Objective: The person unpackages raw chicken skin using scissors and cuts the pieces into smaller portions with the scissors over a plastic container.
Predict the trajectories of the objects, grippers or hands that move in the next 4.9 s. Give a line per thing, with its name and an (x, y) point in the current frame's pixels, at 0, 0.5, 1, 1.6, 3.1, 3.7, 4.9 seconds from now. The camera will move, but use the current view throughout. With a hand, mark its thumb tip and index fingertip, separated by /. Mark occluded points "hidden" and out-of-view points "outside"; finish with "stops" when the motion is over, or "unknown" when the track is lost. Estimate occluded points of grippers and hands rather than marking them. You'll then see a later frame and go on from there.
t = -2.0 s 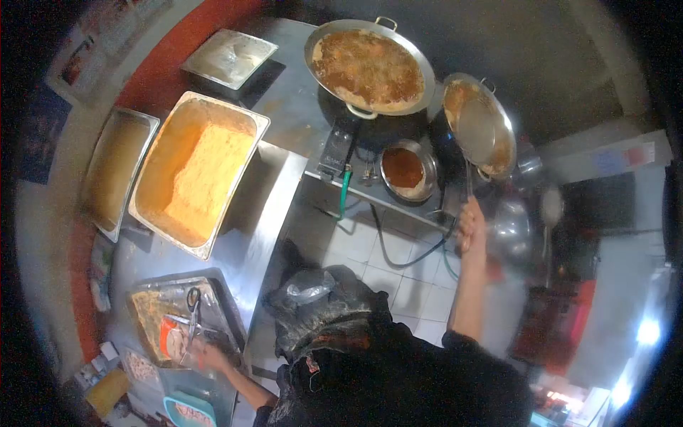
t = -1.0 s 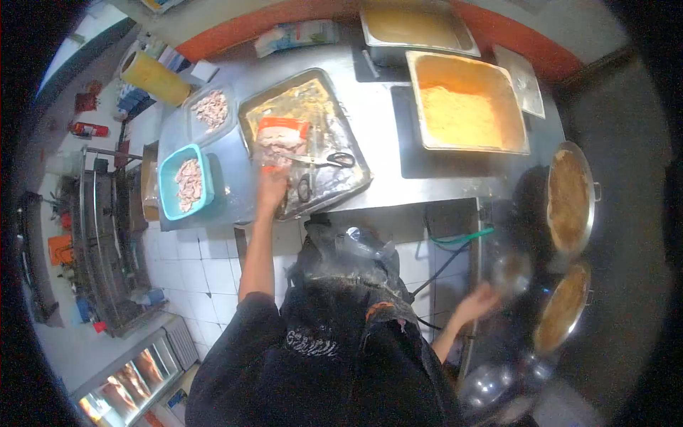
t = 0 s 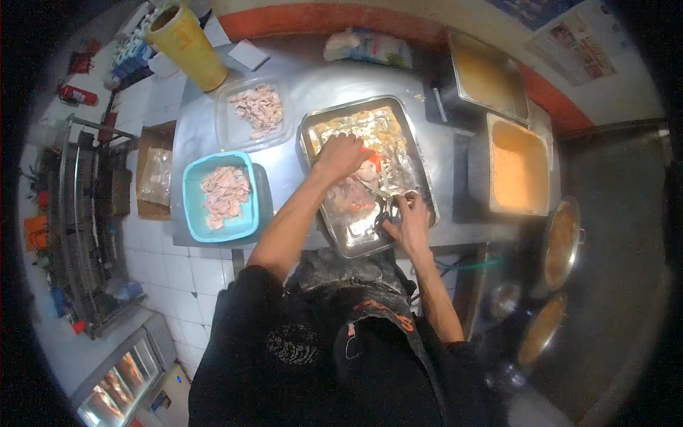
large black-handled scissors: (393, 205) (448, 238) (449, 224) (443, 218) (312, 173) (239, 236) (223, 153)
clear and orange bag of chicken skin: (354, 184) (367, 196) (370, 175) (362, 154) stops
piece of raw chicken skin: hidden hidden hidden (374, 204) (247, 204) (166, 189) (170, 215)
left hand: (368, 151)/(358, 144) (394, 166)/(387, 167) (408, 140)/(398, 137) (369, 213)/(366, 205) (237, 204)/(230, 179) (162, 185)/(146, 160) (157, 214)/(148, 196)
right hand: (389, 224)/(399, 197) (442, 248)/(455, 231) (444, 245)/(455, 225) (442, 232)/(437, 217) (275, 215)/(291, 185) (233, 244)/(230, 252) (191, 208)/(197, 180)

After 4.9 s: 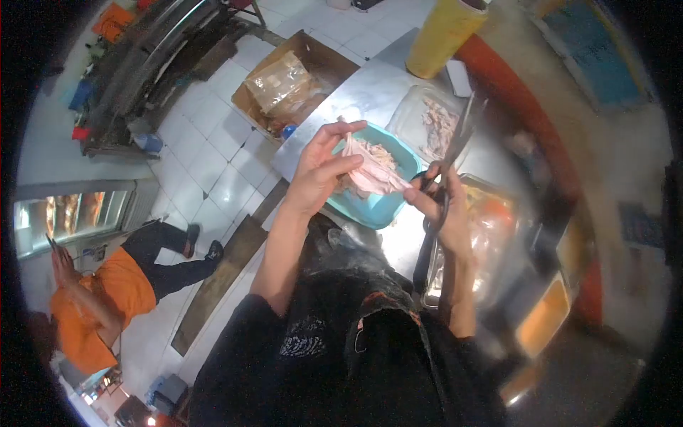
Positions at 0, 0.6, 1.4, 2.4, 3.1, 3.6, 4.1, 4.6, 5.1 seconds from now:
large black-handled scissors: (445, 169) (452, 136) (418, 218) (401, 218) (401, 234) (396, 220) (403, 221) (399, 227) (410, 224)
piece of raw chicken skin: (369, 173) (404, 163) (400, 176) (377, 213) (381, 176) (390, 184) (391, 189) (390, 188) (396, 192)
left hand: (358, 160)/(355, 128) (403, 175)/(406, 173) (410, 180)/(410, 147) (384, 206)/(370, 224) (396, 173)/(391, 163) (397, 186)/(408, 152) (400, 189)/(409, 164) (401, 189)/(408, 190) (403, 190)/(396, 203)
right hand: (404, 193)/(424, 175) (431, 150)/(441, 130) (418, 231)/(403, 231) (406, 231)/(387, 235) (396, 246)/(389, 245) (393, 233)/(381, 235) (398, 237)/(389, 240) (390, 247)/(388, 248) (411, 241)/(395, 243)

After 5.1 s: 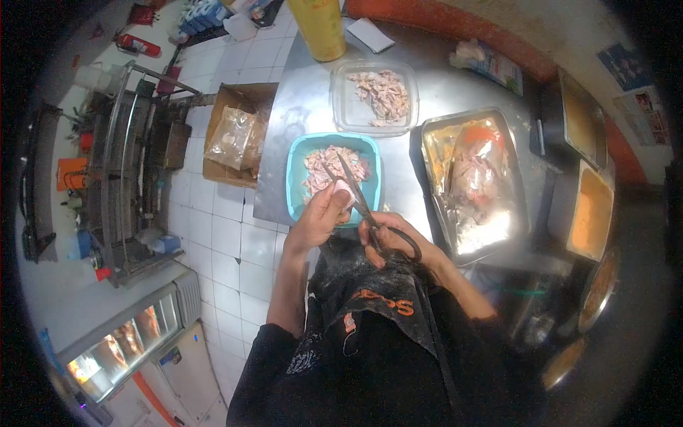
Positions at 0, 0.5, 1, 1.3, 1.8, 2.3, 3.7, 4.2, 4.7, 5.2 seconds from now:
large black-handled scissors: (368, 217) (363, 219) (363, 226) (365, 223) (402, 200) (372, 223) (369, 217) (363, 215) (386, 207) (402, 202)
piece of raw chicken skin: (343, 193) (340, 204) (342, 210) (352, 221) (334, 192) (341, 182) (348, 196) (346, 201) (362, 209) (341, 172)
left hand: (345, 188)/(351, 201) (340, 199)/(341, 218) (342, 207)/(342, 229) (357, 224)/(358, 240) (346, 202)/(331, 172) (344, 189)/(346, 145) (348, 197)/(356, 206) (341, 209)/(344, 209) (355, 214)/(360, 212) (337, 171)/(333, 143)
right hand: (374, 234)/(366, 241) (369, 241)/(366, 245) (367, 245)/(368, 251) (383, 237)/(368, 248) (415, 209)/(391, 220) (377, 239)/(372, 246) (394, 228)/(360, 242) (370, 232)/(362, 242) (389, 221)/(379, 231) (404, 217)/(389, 223)

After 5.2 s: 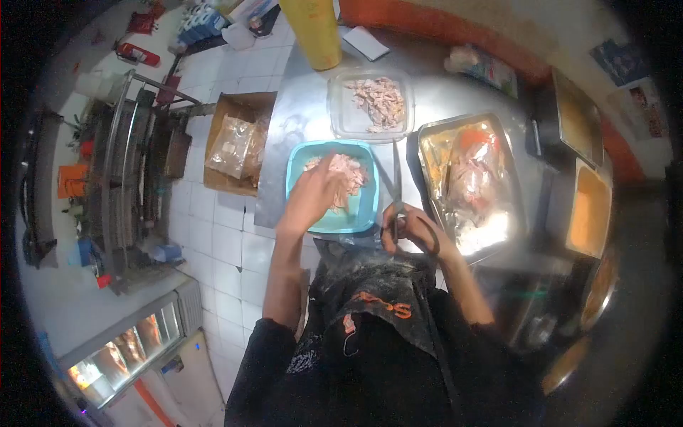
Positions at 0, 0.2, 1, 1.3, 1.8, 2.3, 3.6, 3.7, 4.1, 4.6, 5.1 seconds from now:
large black-handled scissors: (399, 205) (374, 222) (363, 221) (361, 220) (359, 221) (382, 185) (344, 225) (343, 224) (348, 220) (360, 220) (362, 228)
piece of raw chicken skin: (339, 178) (347, 174) (330, 193) (334, 197) (336, 200) (342, 195) (313, 193) (311, 193) (319, 192) (328, 192) (336, 203)
left hand: (335, 176)/(331, 150) (341, 177)/(347, 146) (333, 208)/(329, 153) (338, 194)/(352, 186) (339, 201)/(338, 222) (347, 204)/(348, 196) (314, 197)/(317, 171) (315, 198)/(317, 172) (320, 192)/(327, 177) (334, 186)/(335, 205) (336, 200)/(331, 218)
right hand: (401, 220)/(387, 227) (374, 240)/(372, 241) (364, 242)/(364, 245) (364, 247)/(363, 247) (369, 244)/(363, 250) (387, 197)/(375, 210) (353, 237)/(353, 250) (354, 233)/(352, 249) (359, 228)/(355, 247) (377, 222)/(359, 246) (372, 237)/(362, 258)

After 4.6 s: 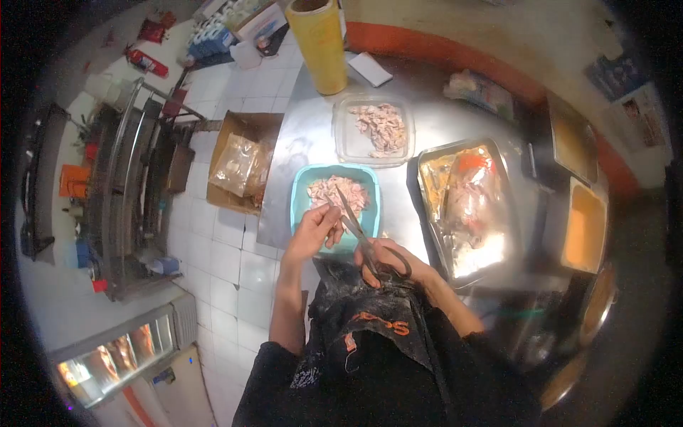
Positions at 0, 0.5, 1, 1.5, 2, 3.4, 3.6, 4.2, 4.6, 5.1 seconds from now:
large black-handled scissors: (363, 240) (364, 247) (435, 231) (485, 264) (516, 302) (467, 218) (448, 212) (386, 228) (371, 233) (371, 234)
piece of raw chicken skin: hidden hidden hidden hidden hidden (396, 226) (377, 213) (357, 204) (345, 208) (342, 196)
left hand: (338, 207)/(338, 225) (339, 221)/(334, 238) (356, 242)/(354, 243) (441, 229)/(442, 217) (480, 245)/(479, 238) (353, 221)/(358, 213) (351, 211)/(358, 198) (339, 202)/(350, 189) (347, 206)/(352, 206) (333, 197)/(347, 189)
right hand: (379, 242)/(361, 265) (374, 256)/(363, 276) (456, 251)/(412, 261) (491, 276)/(463, 281) (511, 308)/(497, 299) (438, 241)/(447, 226) (423, 221)/(430, 213) (390, 240)/(375, 252) (362, 250)/(363, 253) (367, 257)/(365, 261)

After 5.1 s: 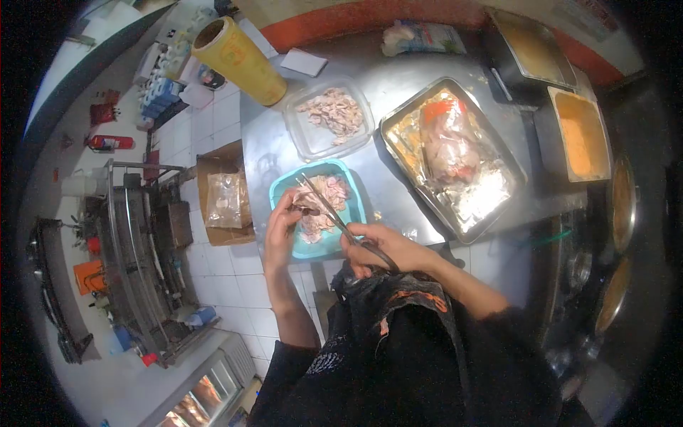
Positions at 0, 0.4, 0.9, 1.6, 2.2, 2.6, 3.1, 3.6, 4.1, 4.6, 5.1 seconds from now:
large black-handled scissors: (344, 227) (352, 221) (351, 234) (347, 229) (352, 232) (369, 214) (359, 237) (356, 234) stops
piece of raw chicken skin: (304, 201) (320, 204) (302, 191) (315, 207) (329, 222) (330, 204) (317, 198) (318, 199) (314, 207) (323, 206) (325, 214)
left hand: (296, 205)/(308, 192) (322, 210)/(326, 200) (290, 197)/(292, 213) (318, 203)/(332, 193) (331, 222)/(340, 238) (339, 212)/(329, 208) (307, 200)/(304, 176) (319, 192)/(306, 172) (320, 207)/(308, 176) (323, 203)/(339, 208) (325, 203)/(332, 227)
right hand: (347, 252)/(349, 256) (353, 245)/(353, 249) (356, 252)/(350, 261) (354, 254)/(357, 261) (361, 259)/(361, 266) (371, 230)/(370, 241) (365, 254)/(367, 261) (359, 245)/(357, 262) (353, 253)/(362, 260) (365, 256)/(365, 265) (357, 255)/(358, 264)

